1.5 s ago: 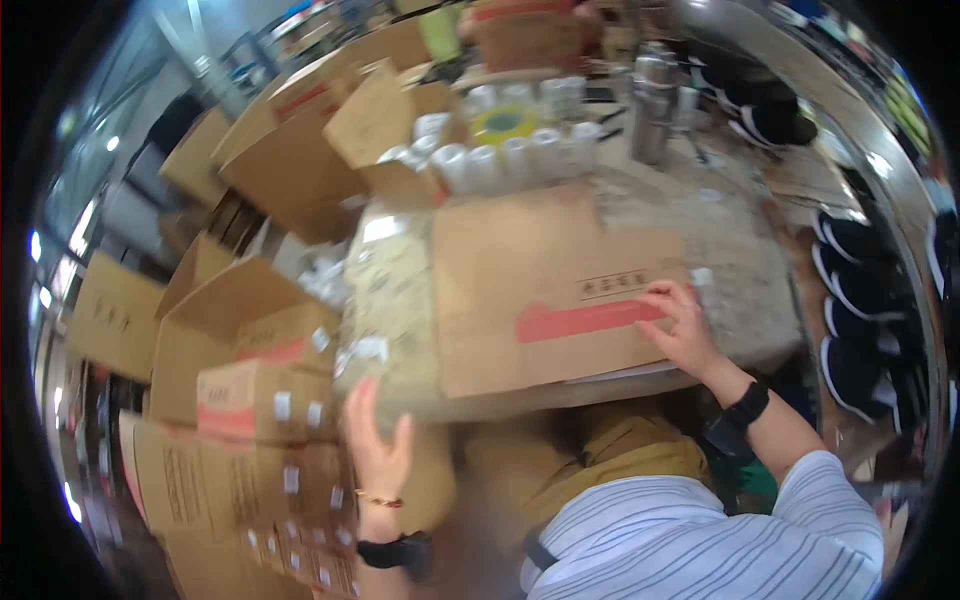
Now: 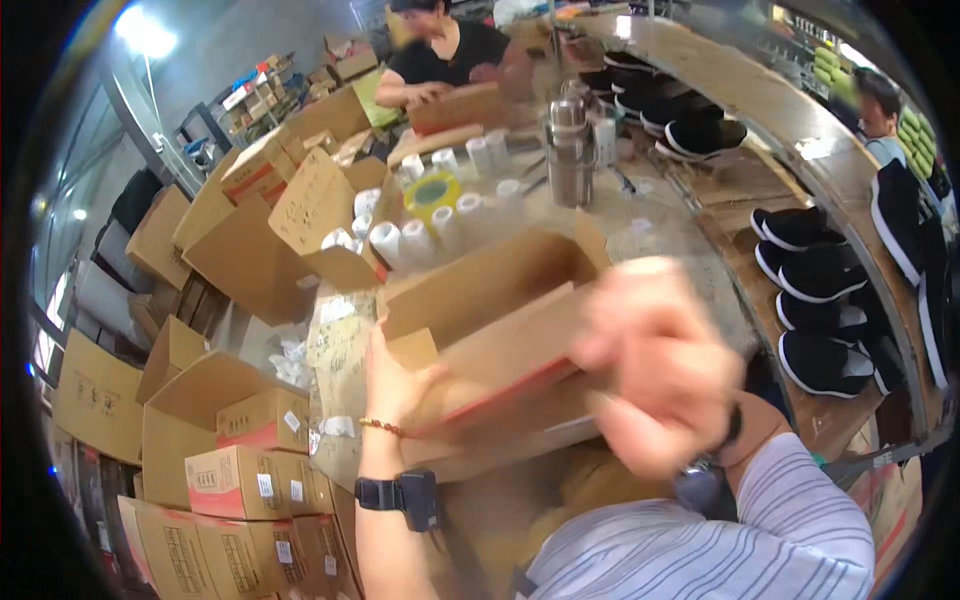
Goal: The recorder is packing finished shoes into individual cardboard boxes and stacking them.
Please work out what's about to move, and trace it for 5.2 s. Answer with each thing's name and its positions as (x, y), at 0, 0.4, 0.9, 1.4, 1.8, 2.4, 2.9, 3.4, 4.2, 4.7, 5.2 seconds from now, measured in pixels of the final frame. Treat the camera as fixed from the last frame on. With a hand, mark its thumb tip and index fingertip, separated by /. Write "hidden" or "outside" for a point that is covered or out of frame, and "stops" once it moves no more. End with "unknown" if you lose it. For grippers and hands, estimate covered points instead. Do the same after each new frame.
brown shoebox with red stripe: (487, 333) (511, 330) (486, 347) (503, 344) (480, 332) (474, 324) (484, 324) (471, 319) (481, 333) (476, 342) (488, 340)
pair of black cloth shoes: (798, 228) (798, 228) (798, 228) (798, 228) (756, 176) (690, 181) (699, 274) (619, 279) (496, 334) hidden hidden
left hand: (440, 370)/(386, 320) (446, 365)/(394, 320) (420, 365)/(382, 322) (398, 366)/(369, 320) (439, 367)/(421, 329) (442, 363)/(428, 322) (498, 379)/(504, 363) (476, 365)/(475, 329) (431, 361)/(353, 330) (400, 388)/(409, 363) (485, 401)/(458, 332)
right hand: (589, 400)/(623, 400) outside (561, 271)/(570, 242) (549, 289)/(556, 258) (679, 186)/(688, 189) (708, 161)/(700, 170) (703, 306)/(673, 303) (630, 281)/(603, 275) (567, 264)/(569, 255) (573, 298)/(541, 242) (561, 335)/(531, 276)

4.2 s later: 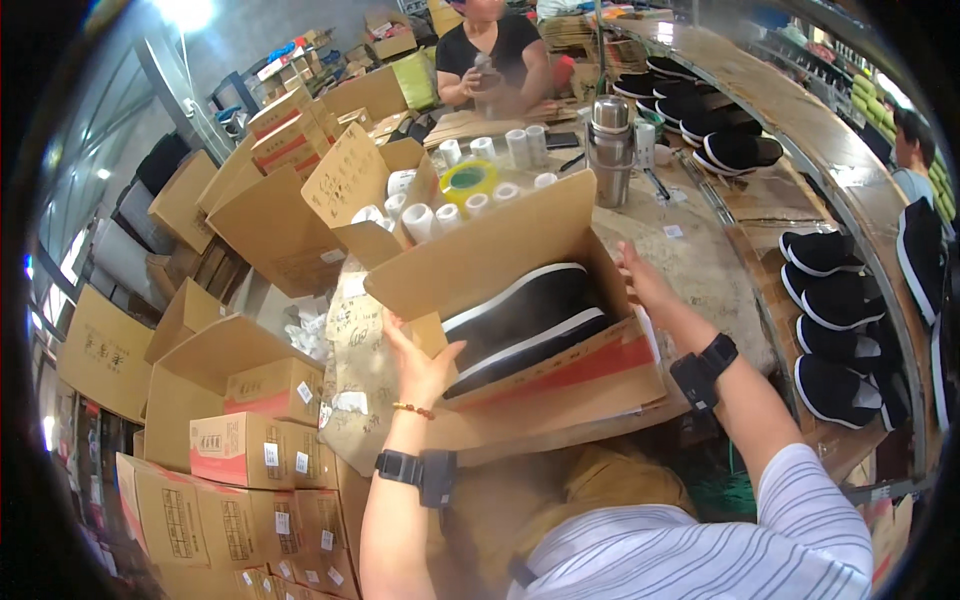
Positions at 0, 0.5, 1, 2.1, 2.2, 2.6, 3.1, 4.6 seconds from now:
brown shoebox with red stripe: (510, 322) (505, 331) (515, 331) (241, 379) (252, 381) stops
brown shoebox with red stripe: hidden (561, 399) (561, 399) (561, 399) (561, 399) (510, 349) (509, 347) (537, 344)
left hand: (456, 345)/(381, 306) (423, 368)/(435, 344) (507, 390)/(488, 319) (298, 443)/(248, 423) (298, 443)/(249, 424) (358, 434)/(307, 420) (405, 439)/(375, 407) (466, 356)/(446, 308)
right hand: (601, 264)/(603, 256) (605, 298)/(580, 240) (589, 333)/(566, 272) (285, 381)/(299, 370) (323, 403)/(328, 381) (606, 360)/(611, 329) (622, 409)/(626, 353) (589, 309)/(604, 254)

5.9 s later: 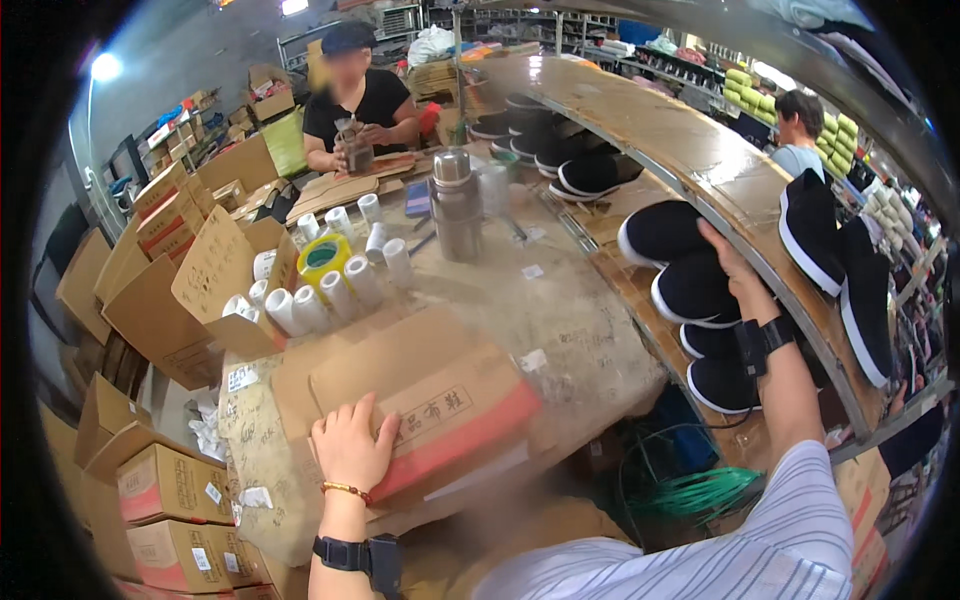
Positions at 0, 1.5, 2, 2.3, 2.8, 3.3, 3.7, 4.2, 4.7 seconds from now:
brown shoebox with red stripe: (420, 408) (386, 390) (381, 370) (414, 385) (420, 391) (441, 405) outside hidden hidden
pair of black cloth shoes: (682, 258) (486, 307) (394, 386) (394, 386) hidden hidden hidden hidden hidden
left hand: (393, 419)/(370, 398) (310, 415)/(297, 394) (348, 398)/(284, 379) (313, 441)/(323, 422) (399, 457)/(374, 378) (363, 448)/(339, 437) outside unknown
right hand: (711, 227)/(703, 232) (482, 320)/(469, 315) (459, 337)/(467, 296) (487, 262)/(486, 229) (498, 392)/(439, 329) (518, 344)/(504, 340) (421, 587)/(339, 523) outside outside

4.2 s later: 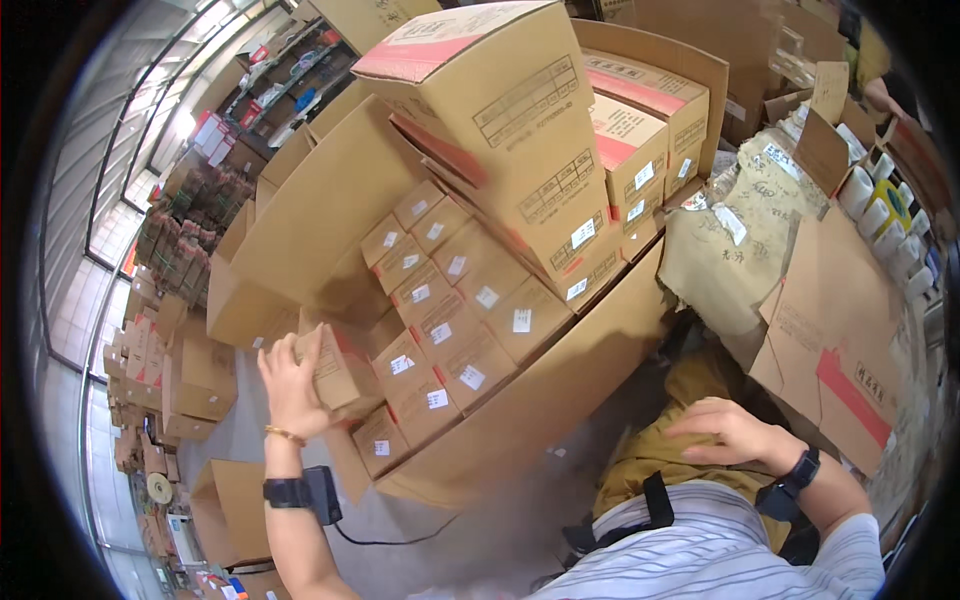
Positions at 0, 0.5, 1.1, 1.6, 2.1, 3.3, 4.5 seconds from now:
brown shoebox with red stripe: (833, 345) (833, 345) (833, 345) (834, 342) (841, 334) (843, 336) (878, 329)
left hand: (324, 404)/(319, 332) (344, 413)/(326, 346) (568, 372)/(560, 356) (742, 339)/(762, 292) (757, 325)/(760, 290) (764, 322)/(759, 290) (865, 303)/(870, 236)
right hand: (684, 457)/(672, 433) (647, 461)/(635, 442) (759, 438)/(760, 418) (824, 461)/(862, 436) (834, 455)/(863, 443) (828, 458)/(854, 450) (909, 351)/(909, 342)

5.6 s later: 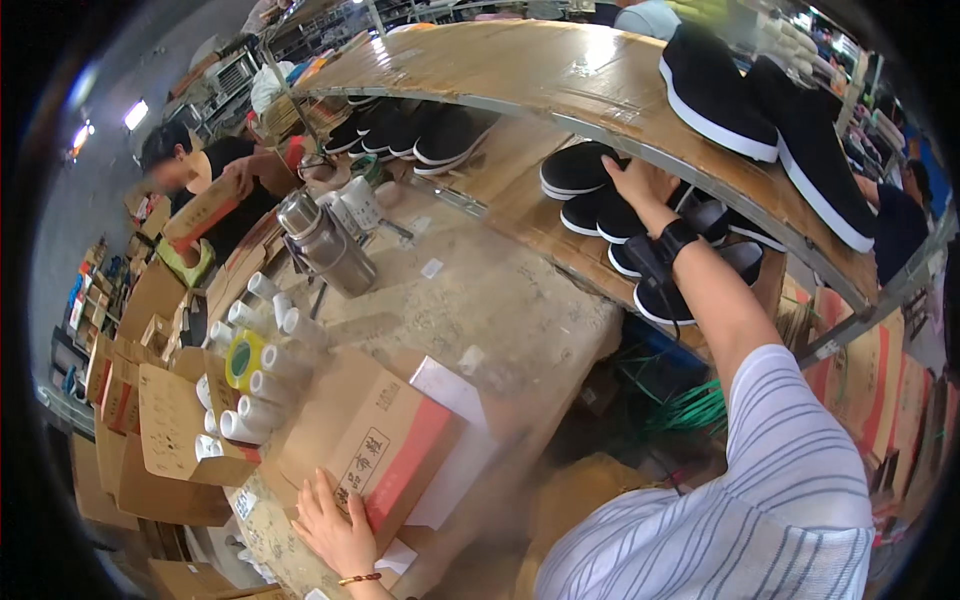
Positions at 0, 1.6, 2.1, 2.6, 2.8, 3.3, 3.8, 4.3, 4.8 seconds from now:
brown shoebox with red stripe: (367, 450) (336, 483) (334, 466) (353, 474) (355, 485) (277, 560) hidden hidden hidden
white and red shoebox: (458, 450) (458, 450) (458, 450) (458, 450) (458, 450) (458, 450) (458, 450) (385, 466) (364, 501)
pair of black cloth shoes: (597, 183) (306, 471) (372, 458) hidden hidden hidden hidden hidden hidden
left hand: (352, 499)/(318, 474) (370, 510)/(367, 490) (328, 513)/(279, 520) (385, 516)/(322, 474) (400, 518)/(331, 482) unknown
right hand: (605, 157)/(635, 143) (327, 435)/(324, 431) (373, 383)/(359, 352) (427, 419)/(347, 412) (425, 422)/(365, 397) (319, 475)/(314, 480) outside (461, 439)/(440, 397) (477, 475)/(438, 446)

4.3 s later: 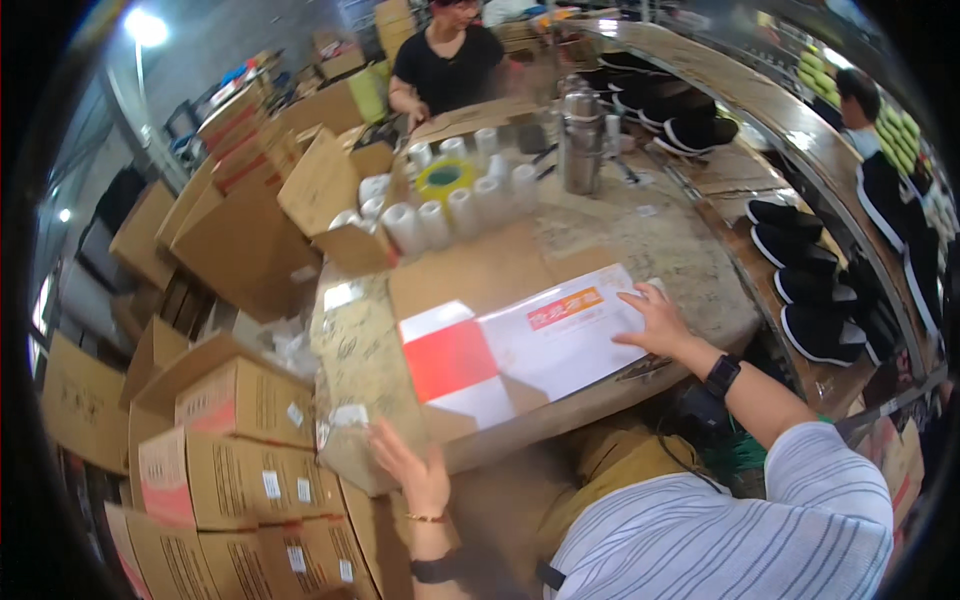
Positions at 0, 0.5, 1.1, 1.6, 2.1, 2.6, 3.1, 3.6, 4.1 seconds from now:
white and red shoebox: (518, 337) (495, 347) (454, 271) (491, 262) (502, 271) (515, 292) (552, 299) (550, 305) (507, 295)
pair of black shoes with thick white soles: (900, 232) (900, 232) (900, 232) (900, 232) (900, 232) (900, 232) (900, 232) (857, 180) (667, 241)
left hand: (423, 444)/(375, 421) (436, 435)/(402, 415) (347, 261)/(370, 254) (443, 288)/(379, 250) (423, 291)/(389, 252) (449, 318)/(417, 282) (500, 338)/(478, 298) (503, 340)/(486, 301) (599, 357)/(576, 319)
right hand: (613, 344)/(616, 303) (632, 367)/(630, 319) (530, 245)/(522, 224) (590, 152)/(587, 150) (549, 236)/(542, 176) (551, 254)/(553, 213) (775, 157)/(776, 134) (853, 167)/(861, 177) (717, 263)/(687, 259)

